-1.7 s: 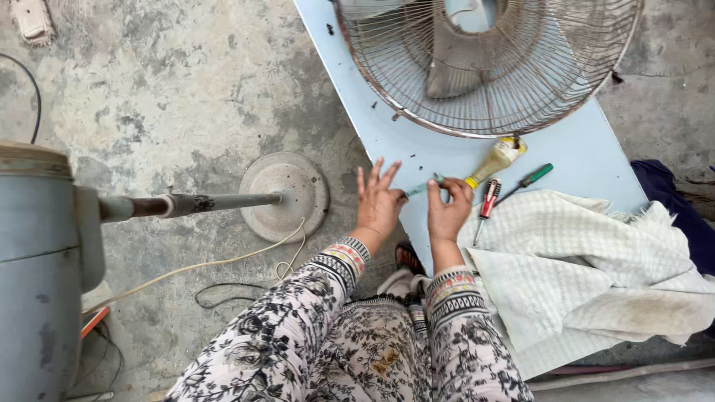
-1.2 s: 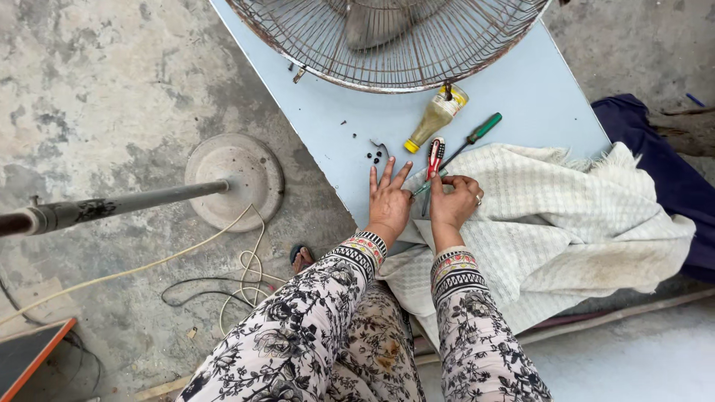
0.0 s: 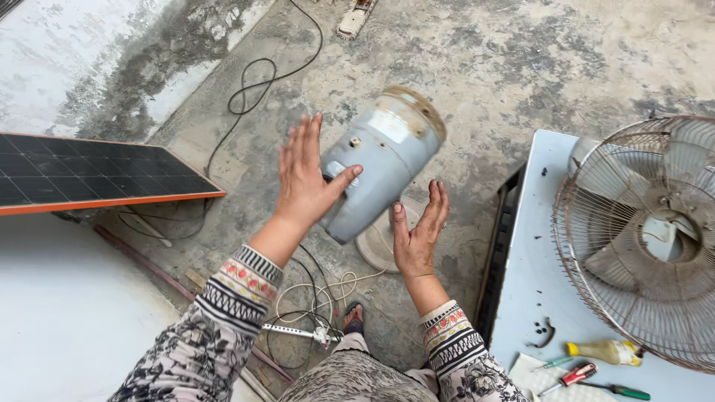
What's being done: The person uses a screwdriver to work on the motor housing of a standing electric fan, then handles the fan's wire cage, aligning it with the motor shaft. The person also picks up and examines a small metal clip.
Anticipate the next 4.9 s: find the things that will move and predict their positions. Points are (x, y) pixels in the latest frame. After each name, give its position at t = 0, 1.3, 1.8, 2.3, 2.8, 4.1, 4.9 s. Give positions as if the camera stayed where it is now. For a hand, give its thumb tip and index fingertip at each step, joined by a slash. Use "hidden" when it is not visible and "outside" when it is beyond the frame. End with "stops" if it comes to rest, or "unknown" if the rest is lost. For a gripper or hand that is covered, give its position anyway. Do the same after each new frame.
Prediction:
grey motor housing of the standing fan: (380, 162) (396, 170) (395, 168) (391, 173) (392, 169) (384, 177) (387, 169)
left hand: (359, 171)/(313, 115) (361, 188)/(327, 124) (357, 187)/(327, 123) (353, 202)/(321, 131) (351, 200)/(320, 132) (323, 205)/(315, 148) (329, 198)/(320, 144)
right hand: (398, 204)/(435, 181) (355, 197)/(409, 171) (349, 202)/(402, 165) (348, 211)/(401, 172) (353, 210)/(406, 172) (343, 216)/(398, 187) (349, 207)/(408, 180)

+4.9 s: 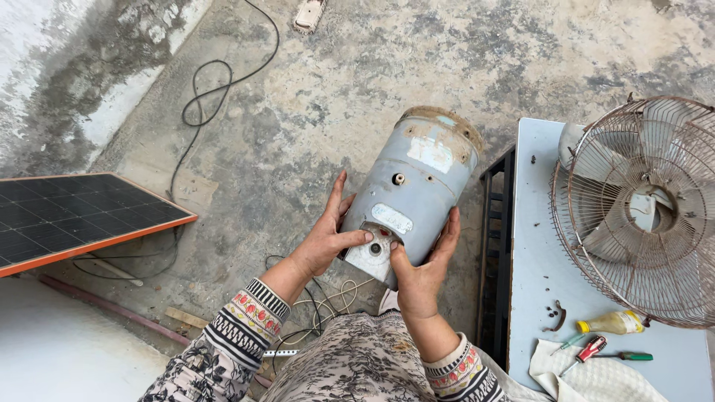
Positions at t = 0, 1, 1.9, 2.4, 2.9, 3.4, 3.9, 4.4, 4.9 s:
left hand: (369, 236)/(342, 172) (443, 242)/(387, 142) (476, 197)/(448, 131) (419, 173)/(425, 146) (382, 179)/(375, 139) (319, 172)/(303, 124) (300, 80)/(294, 28) (267, 17)/outside outside
right hand: (396, 245)/(456, 208) (422, 127)/(446, 111) (505, 104)/(525, 113) (526, 143)/(544, 113) (447, 149)/(471, 94) (411, 153)/(419, 102) (387, 91)/(416, 43) (347, 36)/(387, 1) (445, 20)/(498, 11)

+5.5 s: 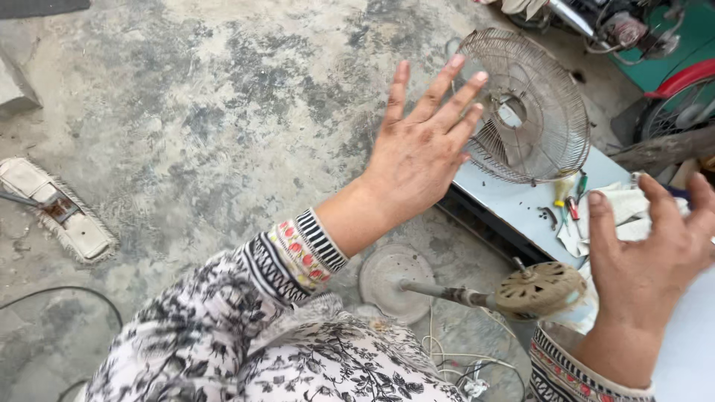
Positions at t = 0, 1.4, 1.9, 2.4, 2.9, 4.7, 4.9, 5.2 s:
rusty wire fan cage with rim clips: (514, 109) (514, 109) (514, 109) (514, 109) (513, 113) (499, 128) (525, 103) (560, 60)
left hand: (462, 160)/(474, 109) outside (569, 16)/(583, 10) (516, 28)/(534, 29) (483, 41)/(505, 21) unknown
right hand: (597, 211)/(638, 195) (585, 87)/(611, 95) (606, 118)/(626, 122) (575, 154)/(590, 160) (559, 192)/(565, 201) (604, 147)/(607, 143) (625, 136)/(629, 133) (662, 106)/(664, 104)

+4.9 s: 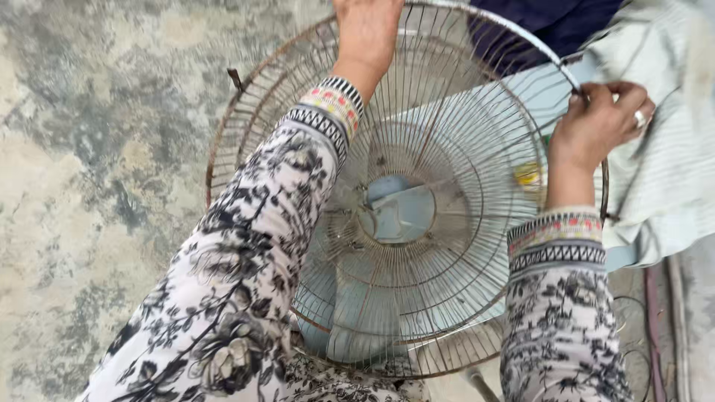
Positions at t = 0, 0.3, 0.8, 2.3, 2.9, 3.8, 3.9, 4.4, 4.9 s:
rusty wire fan cage with rim clips: (399, 208) (410, 243) outside outside hidden hidden hidden hidden hidden
left hand: (384, 10)/outside outside unknown
right hand: (574, 108)/(577, 98) (673, 141)/(673, 136) outside unknown

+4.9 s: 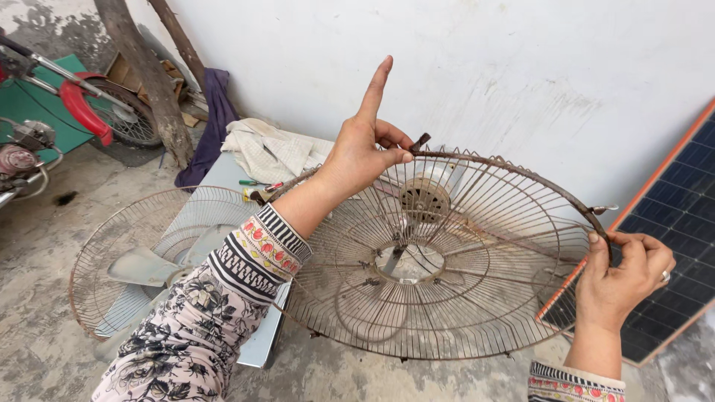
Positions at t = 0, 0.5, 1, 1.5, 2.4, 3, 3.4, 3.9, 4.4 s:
rusty wire fan cage with rim clips: (409, 261) (396, 259) (386, 257) (420, 265) (429, 246) (425, 237) (429, 215) (422, 185) (423, 167)
left hand: (409, 157)/(383, 58) (417, 145)/(396, 68) (453, 173)/(455, 94) (382, 128)/(386, 92) (353, 159)/(346, 118) (423, 128)/(451, 84) (424, 110)/(450, 70) (438, 91)/(457, 49) (463, 94)/(497, 63)
right hand: (593, 250)/(603, 254) (587, 264)/(597, 263) (490, 209)/(501, 194) (521, 185)/(527, 180) (581, 187)/(587, 187) (587, 248)/(596, 246) (570, 233)/(582, 236) (565, 235)/(574, 234) (511, 161)/(533, 151)

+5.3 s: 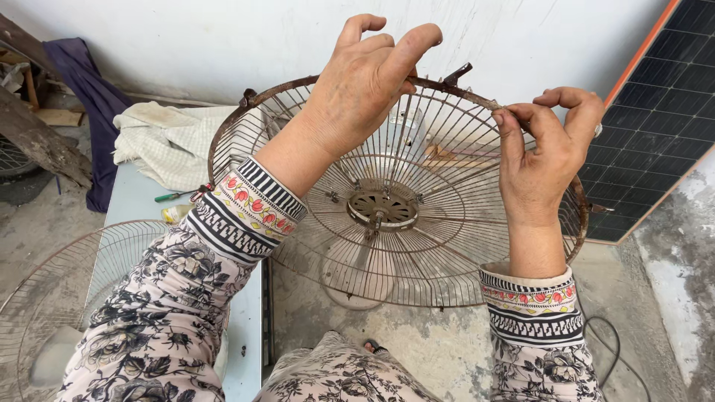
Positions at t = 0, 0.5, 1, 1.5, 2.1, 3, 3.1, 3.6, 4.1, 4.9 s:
rusty wire fan cage with rim clips: (382, 209) (381, 202) (374, 197) (372, 191) (369, 193) (379, 197) (381, 199) (387, 200) (386, 189) (391, 196)
left hand: (417, 78)/(437, 30) (414, 78)/(432, 37) (415, 93)/(410, 36) (426, 91)/(429, 35) (431, 87)/(436, 33) (363, 213)/(384, 204) (352, 214)/(382, 204) (352, 202)/(385, 204) (350, 201)/(382, 200) (338, 208)/(374, 204)
right hand: (496, 108)/(504, 120) (494, 113)/(502, 120) (514, 135)/(521, 131) (527, 142)/(537, 138) (550, 149)/(557, 144) (546, 158)/(561, 156) (545, 158)/(559, 157) (548, 160)/(567, 159) (529, 130)/(554, 118) (473, 123)/(480, 110)

